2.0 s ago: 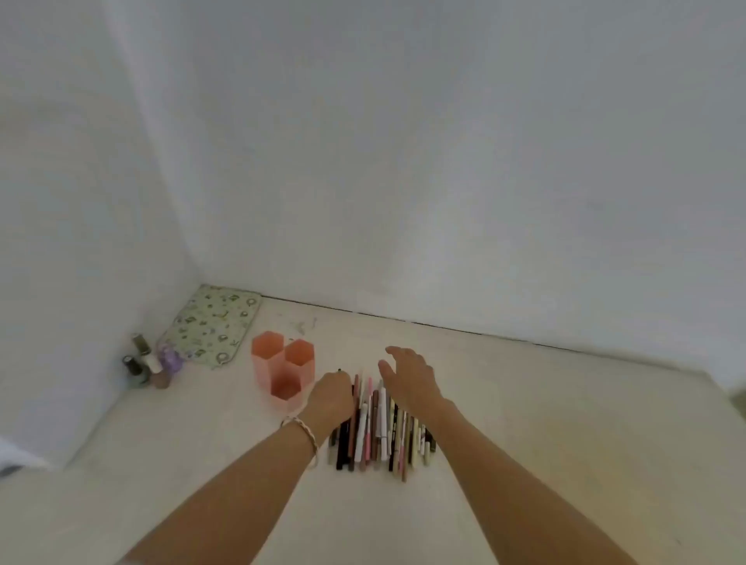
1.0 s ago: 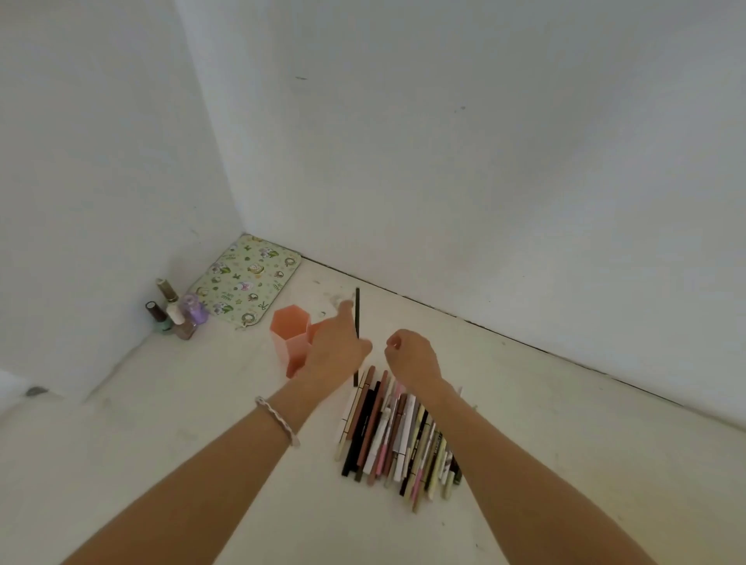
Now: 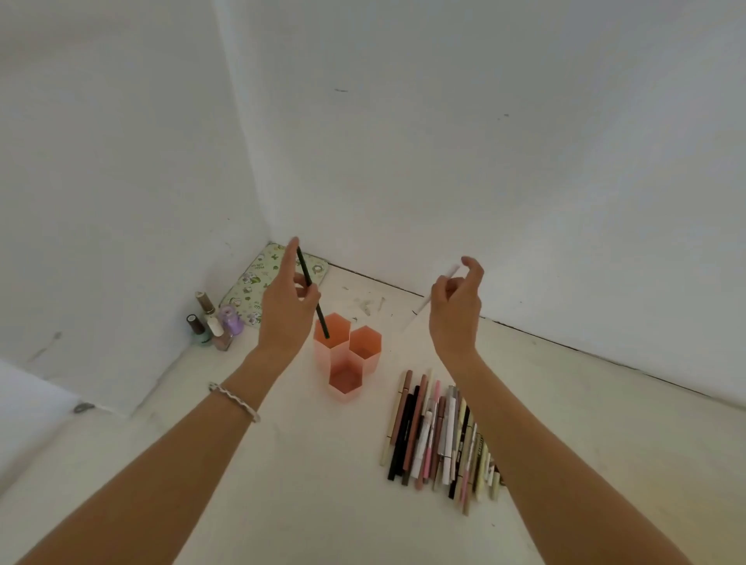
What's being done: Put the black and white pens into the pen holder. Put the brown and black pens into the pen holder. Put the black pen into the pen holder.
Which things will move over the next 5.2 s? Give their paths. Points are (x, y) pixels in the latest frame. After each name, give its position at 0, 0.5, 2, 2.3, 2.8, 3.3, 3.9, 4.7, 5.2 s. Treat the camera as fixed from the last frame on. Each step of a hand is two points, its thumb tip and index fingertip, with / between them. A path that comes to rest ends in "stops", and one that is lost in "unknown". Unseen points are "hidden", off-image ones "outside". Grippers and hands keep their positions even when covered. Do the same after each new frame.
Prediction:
thin black pen: (312, 291) (337, 319) stops
slim white pen: (431, 296) (357, 299) hidden hidden hidden hidden hidden hidden hidden
gold-beige pen: (392, 424) (392, 424) (396, 312) (319, 274) (324, 315) stops
light brown pen: (401, 407) (401, 407) (400, 417) (427, 319) (354, 308) hidden hidden hidden hidden
thick black pen: (401, 437) (401, 437) (401, 437) (401, 437) (401, 437) (395, 455) (410, 366) (320, 287) (330, 335)
long black pen: (409, 431) (409, 431) (409, 431) (409, 431) (409, 431) (409, 431) (409, 431) (427, 311) (356, 302)
left hand: (314, 285)/(290, 237) (274, 277)/(283, 255) (396, 295)/(383, 249) (320, 270)/(296, 232) (278, 279)/(278, 253) (408, 385)/(408, 378) (417, 341)/(411, 330) (310, 273)/(307, 244) (278, 288)/(288, 265)
right hand: (445, 280)/(456, 265) (366, 287)/(370, 274) (408, 372)/(408, 365) (443, 295)/(448, 285) (367, 295)/(367, 281) (453, 325)/(450, 298) (445, 356)/(439, 354) (446, 286)/(443, 291) (371, 294)/(374, 287)

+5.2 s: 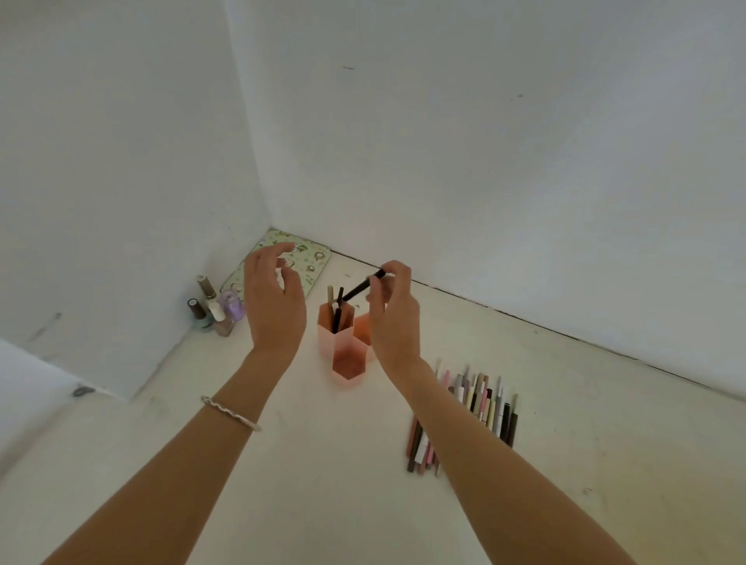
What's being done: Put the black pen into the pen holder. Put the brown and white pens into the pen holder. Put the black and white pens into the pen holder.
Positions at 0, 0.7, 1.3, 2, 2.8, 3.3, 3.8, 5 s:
long black pen: (362, 287) (345, 318) (345, 318) (345, 318) (345, 318) (345, 318) (345, 318) hidden
reddish-brown pencil: (411, 437) (411, 437) (431, 377) (411, 314) (324, 308) (324, 308) (324, 308) hidden
cream-white pen: (439, 377) (439, 377) (439, 377) (414, 343) (372, 285) hidden hidden hidden
dark olive pen: (426, 436) (426, 436) (426, 436) (426, 436) (426, 436) (376, 376) (411, 358) hidden
thick white pen: (423, 430) (423, 430) (423, 430) (423, 430) (423, 430) (423, 430) (423, 430) (351, 309)
left hand: (283, 271)/(293, 248) (315, 274)/(326, 255) (417, 394)/(414, 390) (407, 305)/(390, 252) (280, 281)/(281, 254) (374, 382)/(372, 386) (406, 371)/(403, 319) (290, 303)/(292, 275)
right hand: (377, 278)/(381, 271) (370, 308)/(360, 295) (483, 333)/(471, 317) (445, 352)/(452, 366) (386, 270)/(390, 259) (424, 307)/(422, 284) (446, 358)/(445, 363) (368, 286)/(369, 280)

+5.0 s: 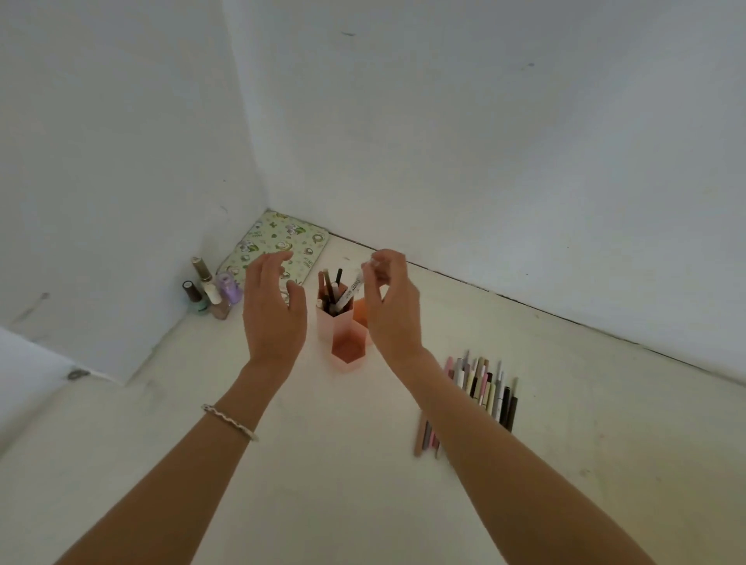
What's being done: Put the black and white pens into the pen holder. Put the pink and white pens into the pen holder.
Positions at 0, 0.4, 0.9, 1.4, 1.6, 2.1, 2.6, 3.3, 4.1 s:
pinkish-tan pen: (420, 433) (420, 433) (421, 384) (423, 327) (412, 318) hidden hidden hidden hidden
gray pen: (432, 417) (432, 417) (432, 417) (432, 417) (427, 396) (410, 272) hidden hidden hidden
pink pen: (438, 424) (438, 424) (438, 424) (438, 424) (438, 424) (438, 424) (438, 424) (445, 365) (392, 286)
white marker pen: hidden hidden (456, 417) (456, 417) (456, 417) (456, 417) (456, 417) (456, 417) (454, 357)
left hand: (288, 285)/(290, 256) (388, 321)/(394, 312) (428, 388)/(421, 375) (419, 315)/(418, 301) (404, 303)/(398, 260) (329, 285)/(328, 275) (301, 275)/(308, 250) (439, 385)/(429, 376) (388, 275)/(374, 232)
right hand: (368, 268)/(370, 261) (423, 296)/(417, 276) (498, 335)/(486, 319) (434, 372)/(444, 381) (427, 359)/(437, 372) (431, 252)/(440, 237) (349, 296)/(345, 290) (520, 340)/(510, 318) (463, 330)/(478, 346)

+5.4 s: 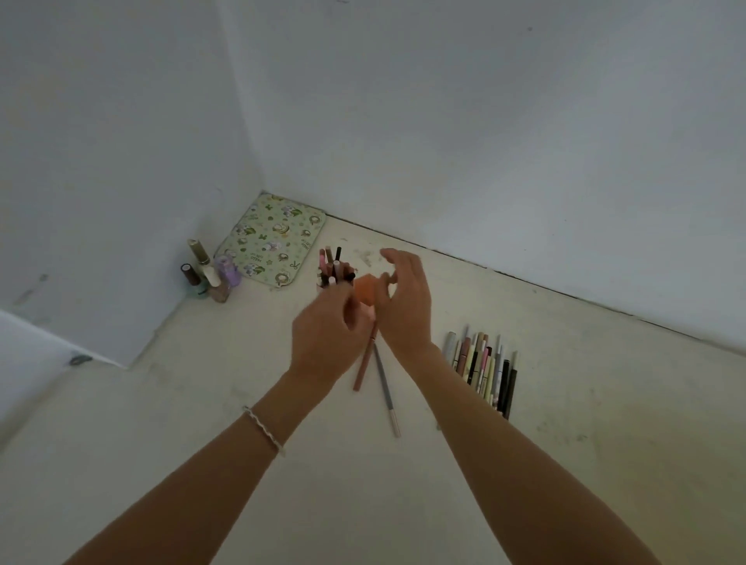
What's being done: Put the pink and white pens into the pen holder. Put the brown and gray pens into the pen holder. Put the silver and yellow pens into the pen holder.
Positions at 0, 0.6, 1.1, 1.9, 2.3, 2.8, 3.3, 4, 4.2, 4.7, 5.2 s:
brown pen: (365, 359) (391, 321) (387, 280) hidden hidden hidden hidden hidden hidden hidden hidden
gray pen with pale cap: (386, 390) (386, 390) (395, 350) (420, 234) hidden hidden hidden hidden hidden hidden hidden
thick silver pen: (449, 347) (449, 347) (449, 347) (449, 347) (449, 347) (451, 348) (451, 300) (371, 238) (336, 244) hidden hidden
pale yellow pen: hidden hidden (474, 386) (474, 386) (474, 386) (474, 386) (474, 386) (492, 305) (466, 283) (389, 251) hidden
left hand: (358, 304)/(355, 309) (388, 354)/(383, 316) (391, 286)/(390, 292) (327, 257)/(330, 240) (313, 254)/(321, 234) (439, 355)/(437, 349) (452, 310)/(451, 309) (361, 232)/(344, 192) (327, 242)/(318, 208) (289, 254)/(287, 226) (325, 271)/(327, 244)
right hand: (386, 277)/(382, 255) (425, 339)/(420, 324) (422, 362)/(423, 345) (431, 226)/(448, 199) (362, 274)/(350, 258) (510, 306)/(503, 278) (466, 344)/(475, 357) (501, 262)/(492, 264) (485, 247)/(483, 243) (409, 223)/(409, 213) (341, 271)/(337, 257)

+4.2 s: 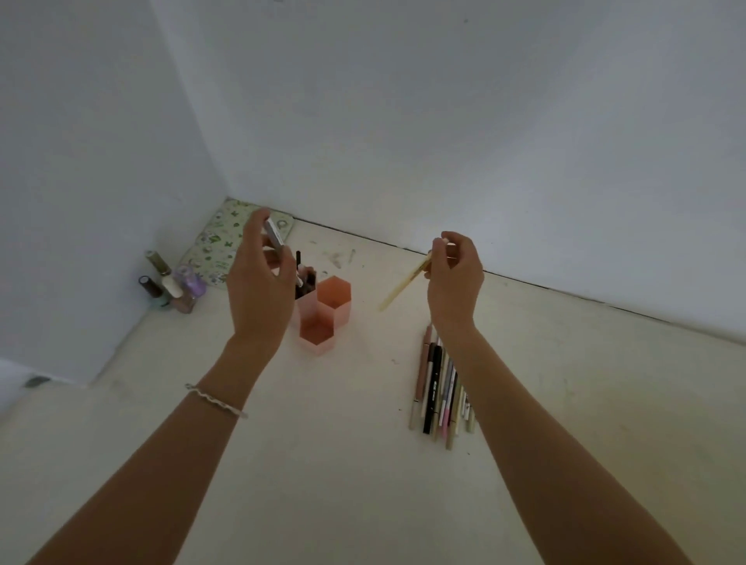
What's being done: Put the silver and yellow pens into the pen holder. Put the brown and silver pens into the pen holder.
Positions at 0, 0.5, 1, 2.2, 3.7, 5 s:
pale yellow pen: (409, 280) (315, 252) hidden hidden hidden hidden
rose-brown pen: (422, 363) (422, 363) (422, 363) (402, 292) hidden hidden
silver pen with clear cap: hidden hidden hidden (423, 358) (370, 227) hidden
left hand: (280, 246)/(266, 211) (241, 260)/(237, 232) (279, 275)/(280, 247) (403, 303)/(394, 276) (277, 251)/(278, 230) (410, 358)/(402, 341)
right hand: (442, 243)/(441, 238) (359, 222)/(359, 211) (299, 275)/(294, 261) (437, 323)/(442, 338) (389, 212)/(405, 193) (469, 311)/(461, 295)

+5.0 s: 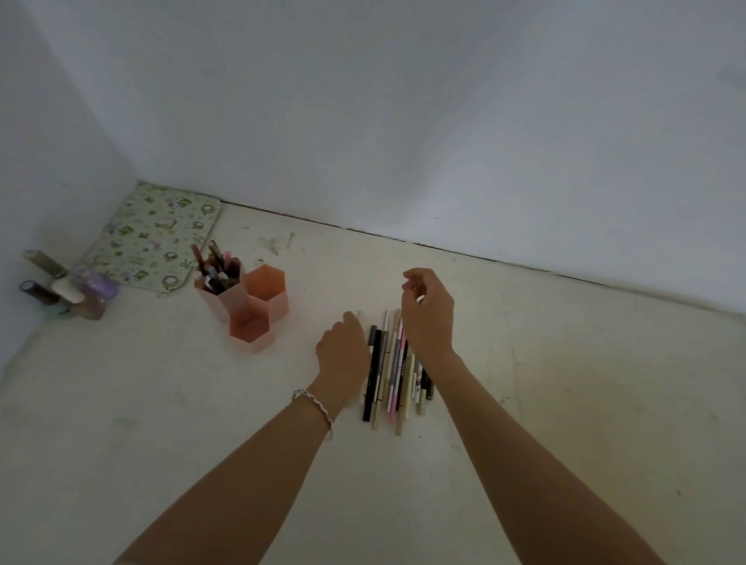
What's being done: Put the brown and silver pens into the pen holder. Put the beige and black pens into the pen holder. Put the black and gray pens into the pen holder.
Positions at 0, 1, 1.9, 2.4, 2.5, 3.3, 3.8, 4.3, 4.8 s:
beige pen with black cap: (371, 344) (354, 279) (197, 245) hidden hidden hidden hidden hidden hidden
black pen with lettering: (372, 375) (372, 375) (372, 375) (372, 375) (372, 375) (364, 332) (275, 229) (274, 273) (274, 273)
slim silver-gray pen: hidden hidden hidden (373, 341) (373, 341) (373, 341) (364, 318) (317, 239) (286, 268)
left hand: (359, 344)/(349, 328) (159, 209)/(107, 156) (112, 234)/(118, 204) (127, 243)/(135, 217) (138, 243)/(147, 217) (371, 315)/(364, 278) (271, 210)/(262, 170) (224, 212)/(230, 180) (339, 294)/(342, 285)
right hand: (414, 292)/(404, 275) (379, 237)/(376, 237) (245, 210)/(242, 199) (220, 258)/(222, 259) (223, 269)/(228, 261) (408, 290)/(403, 292) (373, 284)/(386, 299) (343, 210)/(337, 215) (380, 247)/(376, 230)

